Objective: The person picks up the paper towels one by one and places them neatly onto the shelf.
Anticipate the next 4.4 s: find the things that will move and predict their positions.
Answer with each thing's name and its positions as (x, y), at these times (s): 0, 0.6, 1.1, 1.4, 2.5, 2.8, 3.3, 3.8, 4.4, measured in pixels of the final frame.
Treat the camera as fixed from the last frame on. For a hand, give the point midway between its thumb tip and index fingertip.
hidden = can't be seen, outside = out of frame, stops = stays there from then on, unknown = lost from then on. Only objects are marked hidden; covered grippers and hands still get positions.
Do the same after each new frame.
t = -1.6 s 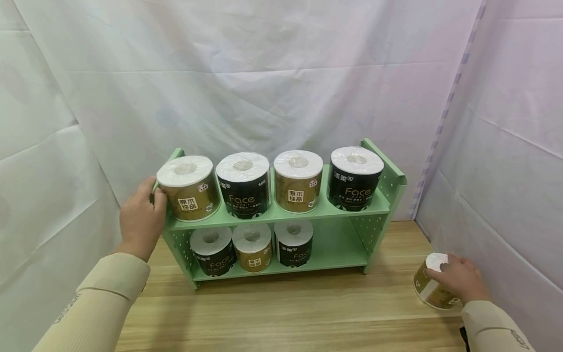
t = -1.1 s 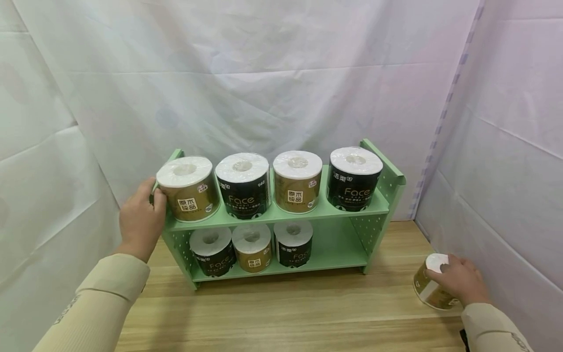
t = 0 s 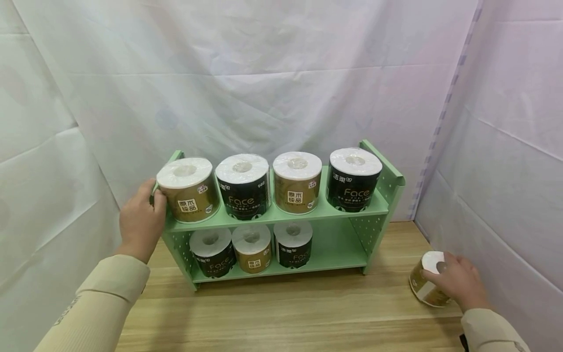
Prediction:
gold-wrapped paper roll: (432, 279) (431, 279) (429, 279) (428, 279) (423, 285) (418, 287) (409, 289) (401, 288) (392, 286)
right hand: (438, 262) (435, 262) (432, 263) (432, 262) (427, 267) (421, 272) (413, 275) (404, 275) (395, 274)

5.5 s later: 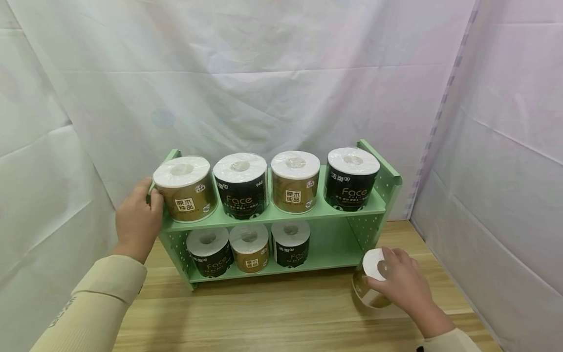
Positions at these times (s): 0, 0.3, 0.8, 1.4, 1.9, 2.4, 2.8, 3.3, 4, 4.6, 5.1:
gold-wrapped paper roll: (375, 278) (369, 275) (362, 268) (355, 261) (348, 256) (343, 251) (340, 249) (337, 247) (333, 245) stops
right hand: (377, 265) (371, 262) (365, 255) (357, 247) (346, 242) (341, 239) (337, 238) (335, 234) (330, 228) (326, 226) (323, 227)

